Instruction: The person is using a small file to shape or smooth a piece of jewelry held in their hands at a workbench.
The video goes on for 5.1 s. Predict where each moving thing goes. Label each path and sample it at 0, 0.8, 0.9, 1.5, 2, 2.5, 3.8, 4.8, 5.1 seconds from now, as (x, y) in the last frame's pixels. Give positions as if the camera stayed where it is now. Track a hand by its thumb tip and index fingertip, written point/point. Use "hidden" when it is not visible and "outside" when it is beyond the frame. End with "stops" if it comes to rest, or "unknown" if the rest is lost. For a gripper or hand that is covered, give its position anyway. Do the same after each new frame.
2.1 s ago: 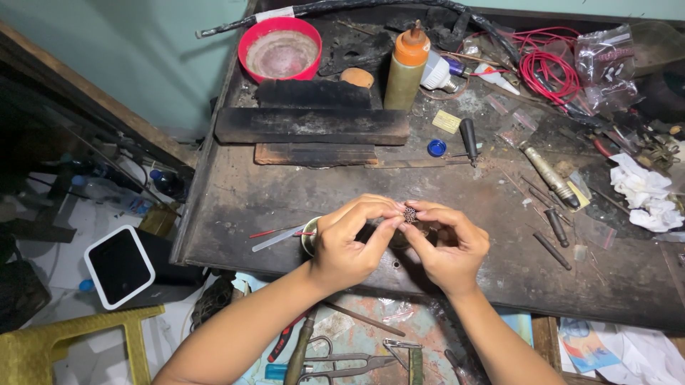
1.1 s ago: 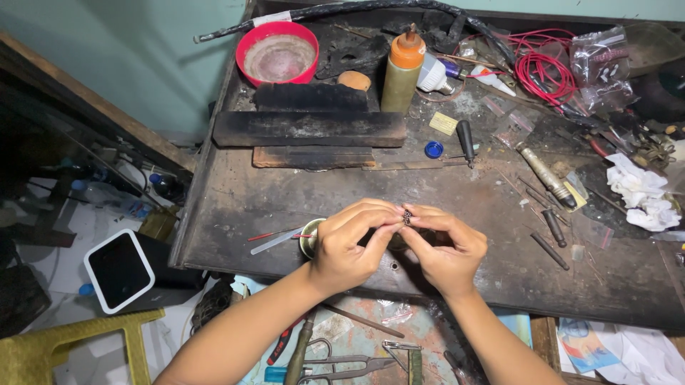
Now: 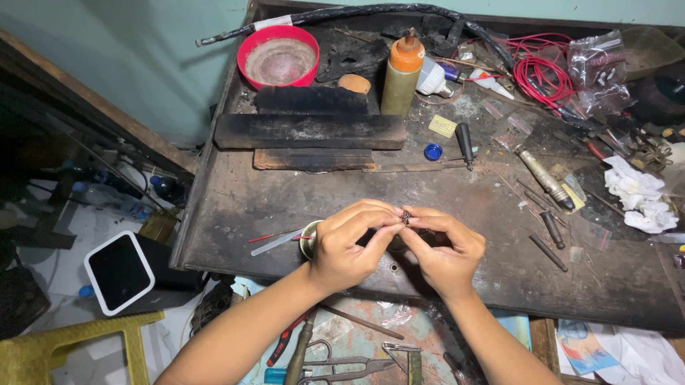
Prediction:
left hand: (400, 219)/(397, 224) (392, 212)/(387, 218) (392, 215)/(390, 220) (397, 218)/(393, 222) (400, 220)/(394, 225) (390, 213)/(388, 218) (395, 215)/(396, 223) (387, 210)/(385, 212) (390, 212)/(388, 214)

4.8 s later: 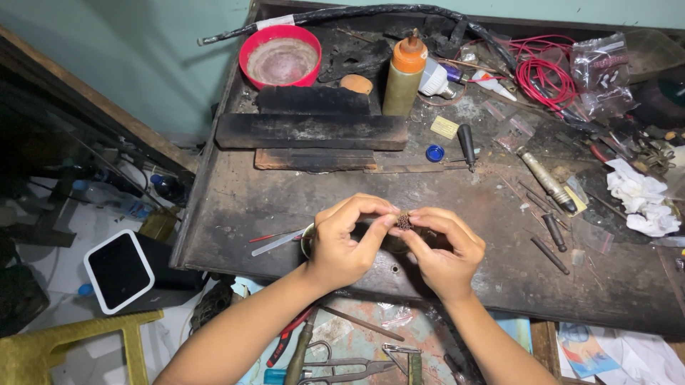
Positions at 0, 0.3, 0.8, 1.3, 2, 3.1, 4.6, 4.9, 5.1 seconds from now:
left hand: (391, 212)/(388, 214) (394, 215)/(392, 216) (396, 215)/(393, 220) (400, 220)/(396, 224) (396, 216)/(392, 221) (399, 217)/(395, 222) (400, 221)/(398, 225) stops

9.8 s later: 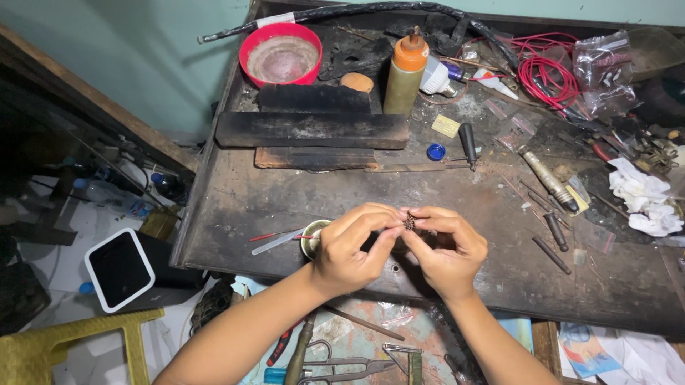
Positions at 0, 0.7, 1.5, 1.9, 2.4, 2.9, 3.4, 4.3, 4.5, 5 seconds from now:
left hand: (401, 222)/(400, 226) (406, 225)/(405, 232) (402, 219)/(401, 223) (399, 220)/(399, 224) (397, 216)/(394, 221) (401, 219)/(398, 224) (401, 220)/(396, 224) (400, 219)/(397, 222) (400, 221)/(398, 225) (380, 211)/(377, 215)

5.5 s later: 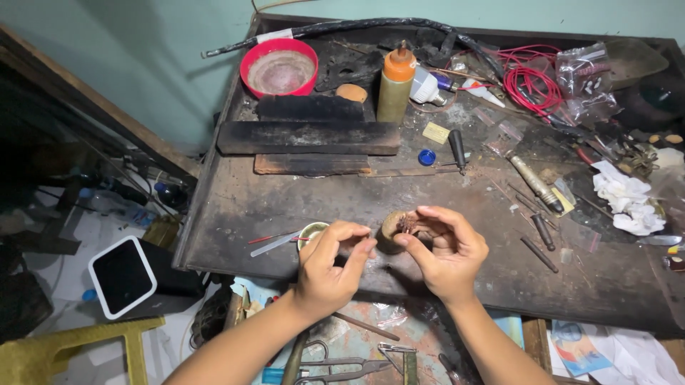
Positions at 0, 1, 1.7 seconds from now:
small copper beaded jewelry piece: (407, 225) (422, 211) (423, 209)
red and black handled pliers: (286, 335) (286, 335) (293, 315)
left hand: (370, 239)/(367, 236) (366, 240)/(367, 232) (291, 339)/(279, 325)
right hand: (405, 234)/(427, 209) (422, 216)/(432, 206) (424, 216)/(432, 204)

